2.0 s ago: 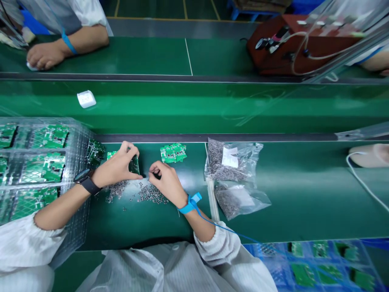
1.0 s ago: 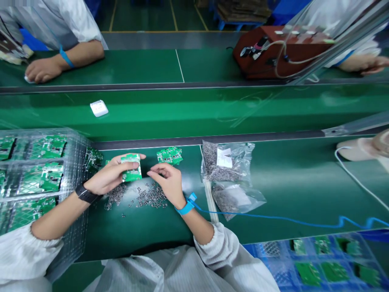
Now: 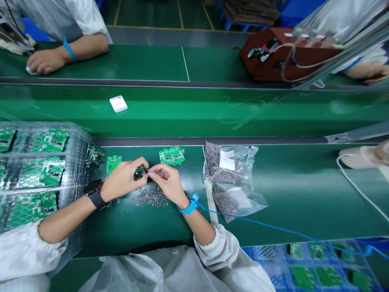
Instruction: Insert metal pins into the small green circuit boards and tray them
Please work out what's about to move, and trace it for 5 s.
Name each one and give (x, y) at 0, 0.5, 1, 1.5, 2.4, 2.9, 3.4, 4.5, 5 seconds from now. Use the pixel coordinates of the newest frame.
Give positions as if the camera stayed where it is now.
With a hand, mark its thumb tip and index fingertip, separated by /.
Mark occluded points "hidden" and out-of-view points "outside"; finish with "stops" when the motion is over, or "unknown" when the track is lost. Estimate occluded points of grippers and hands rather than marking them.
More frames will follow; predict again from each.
small green circuit board: (140, 173) (141, 172) (142, 175) (141, 173) (141, 173) (131, 159) (134, 161) (132, 158) (141, 166)
left hand: (147, 174)/(147, 171) (148, 173)/(148, 169) (147, 176)/(146, 173) (148, 173)/(148, 171) (149, 172)/(148, 171) (144, 159)/(141, 157) (146, 162)/(144, 159) (140, 160)/(139, 154) (145, 169)/(152, 162)
right hand: (149, 172)/(150, 171) (149, 173)/(156, 173) (148, 175)/(157, 175) (150, 173)/(159, 174) (151, 171)/(159, 172) (129, 187)/(127, 187) unknown

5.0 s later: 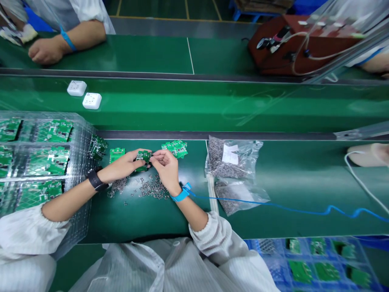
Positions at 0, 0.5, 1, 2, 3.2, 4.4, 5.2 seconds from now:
small green circuit board: (143, 158) (146, 159) (148, 158) (172, 154) stops
small green circuit board: (117, 155) (117, 155) (117, 155) hidden (145, 177) (144, 163) (142, 168)
left hand: (147, 161)/(154, 154) (150, 163)/(158, 159) (152, 164)/(160, 156) (120, 150)/(131, 141) (144, 176)/(144, 170) (145, 162)/(147, 157) (155, 166)/(152, 166)
right hand: (151, 157)/(152, 156) (155, 155)/(159, 156) (156, 155)/(159, 155) (158, 173)/(154, 175) (160, 169)/(156, 170) (155, 172)/(152, 172) (156, 167)/(151, 166)

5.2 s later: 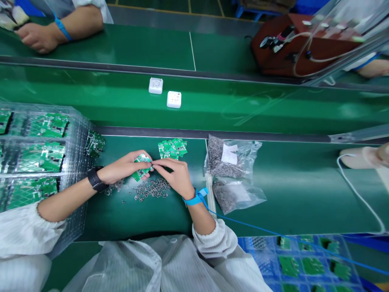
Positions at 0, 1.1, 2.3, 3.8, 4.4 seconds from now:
small green circuit board: (142, 166) (141, 166) (135, 156) (136, 155) (140, 159)
left hand: (154, 164)/(152, 164) (156, 164)/(152, 164) (151, 149)/(143, 151) (147, 142)/(141, 147) (149, 154)/(147, 152)
right hand: (155, 165)/(150, 164) (155, 162)/(153, 163) (136, 172)/(132, 172) (149, 167)/(143, 166) (154, 158)/(152, 158)

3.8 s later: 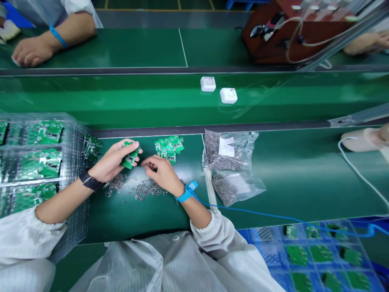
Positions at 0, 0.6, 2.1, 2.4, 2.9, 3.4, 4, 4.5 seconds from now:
small green circuit board: (131, 155) (136, 159) (146, 159) (147, 159) (150, 159) (150, 154) (166, 154) (166, 154)
left hand: (141, 142)/(137, 147) (145, 153)/(143, 152) (150, 166)/(151, 156) (151, 167)/(152, 156) (153, 168)/(153, 155) (151, 159)/(152, 148) (97, 145)/(101, 144) (100, 146)/(104, 143)
right hand: (147, 167)/(141, 166) (150, 158)/(148, 157) (152, 156)/(157, 158) (154, 155)/(158, 158) (156, 154)/(157, 157) (157, 152)/(162, 147) (156, 160)/(152, 159) (127, 174)/(124, 176)

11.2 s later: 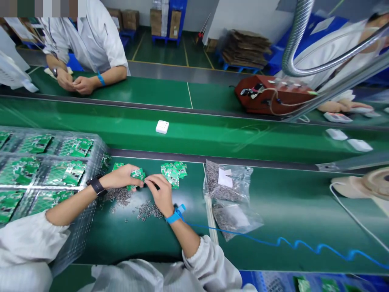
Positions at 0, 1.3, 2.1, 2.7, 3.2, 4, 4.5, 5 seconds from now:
small green circuit board: (138, 176) (139, 178) (145, 177) (148, 178) (140, 173) (140, 173) (144, 178) (145, 179)
left hand: (145, 184)/(142, 182) (148, 178)/(144, 178) (149, 180)/(154, 175) (148, 184)/(155, 173) (147, 175)/(146, 173) (148, 178)/(148, 175) (149, 183)/(152, 178) (149, 181)/(151, 179)
right hand: (148, 179)/(144, 181) (147, 182)/(148, 187) (154, 177)/(156, 184) (155, 175)/(157, 181) (150, 193)/(150, 192) (151, 183)/(149, 183) (150, 180)/(150, 180) (150, 181)/(153, 181)

